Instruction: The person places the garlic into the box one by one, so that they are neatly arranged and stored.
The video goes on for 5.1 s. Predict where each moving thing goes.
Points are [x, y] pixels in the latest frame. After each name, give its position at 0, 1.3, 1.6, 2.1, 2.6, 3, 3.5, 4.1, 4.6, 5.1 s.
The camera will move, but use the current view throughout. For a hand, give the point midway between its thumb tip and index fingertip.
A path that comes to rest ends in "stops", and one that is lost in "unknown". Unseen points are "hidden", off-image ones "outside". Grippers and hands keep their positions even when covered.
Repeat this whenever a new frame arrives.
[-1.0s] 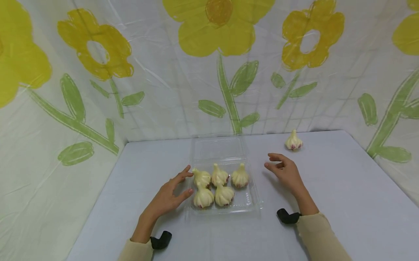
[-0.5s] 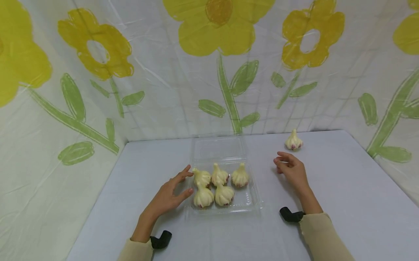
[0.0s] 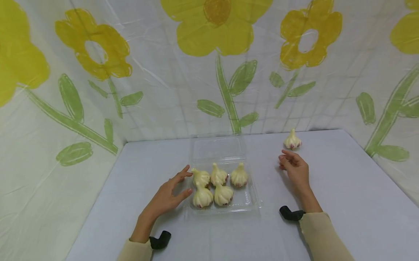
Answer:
white garlic bulb: [293, 141] [293, 141] [292, 141] [290, 142] [289, 143] [286, 147] [284, 153] stops
right hand: [279, 155] [295, 140] [291, 140] [288, 140] [290, 143] [286, 148] [284, 155] stops

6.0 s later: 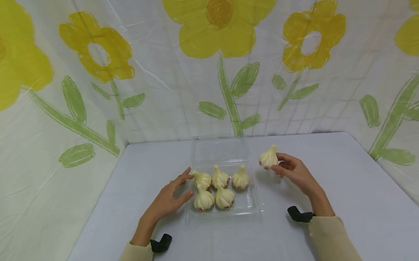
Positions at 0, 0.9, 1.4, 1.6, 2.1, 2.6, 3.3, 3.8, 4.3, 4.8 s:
white garlic bulb: [268, 159] [255, 167] [248, 174] [246, 179] [244, 186] [243, 193] [244, 196] stops
right hand: [269, 162] [257, 170] [251, 177] [248, 179] [245, 186] [244, 192] stops

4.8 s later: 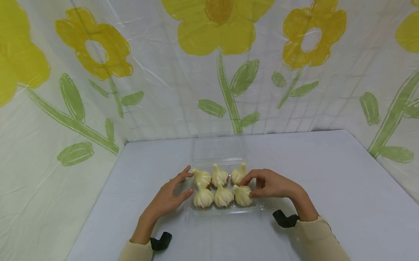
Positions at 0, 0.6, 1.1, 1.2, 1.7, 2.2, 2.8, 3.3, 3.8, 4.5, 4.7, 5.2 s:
right hand: [243, 191] [250, 168] [254, 162] [254, 162] [253, 160] [246, 149] [240, 144] [240, 140] [240, 138] [243, 140] [244, 142] [247, 151]

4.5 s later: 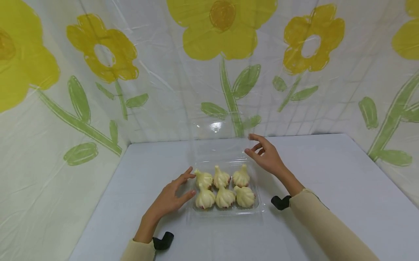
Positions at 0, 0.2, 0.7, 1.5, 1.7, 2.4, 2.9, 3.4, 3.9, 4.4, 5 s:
white garlic bulb: [245, 197] [245, 197] [245, 197] [245, 197] [245, 197] [245, 197] [245, 197] [245, 197] [244, 192] [243, 183] [240, 175]
clear plastic clamshell box: [225, 187] [225, 187] [226, 187] [225, 187] [226, 187] [225, 187] [225, 187] [225, 188] [225, 184] [224, 175] [222, 168]
right hand: [244, 142] [246, 144] [249, 152] [254, 166] [254, 168] [255, 172] [257, 174] [254, 183] [251, 183] [250, 177] [251, 171]

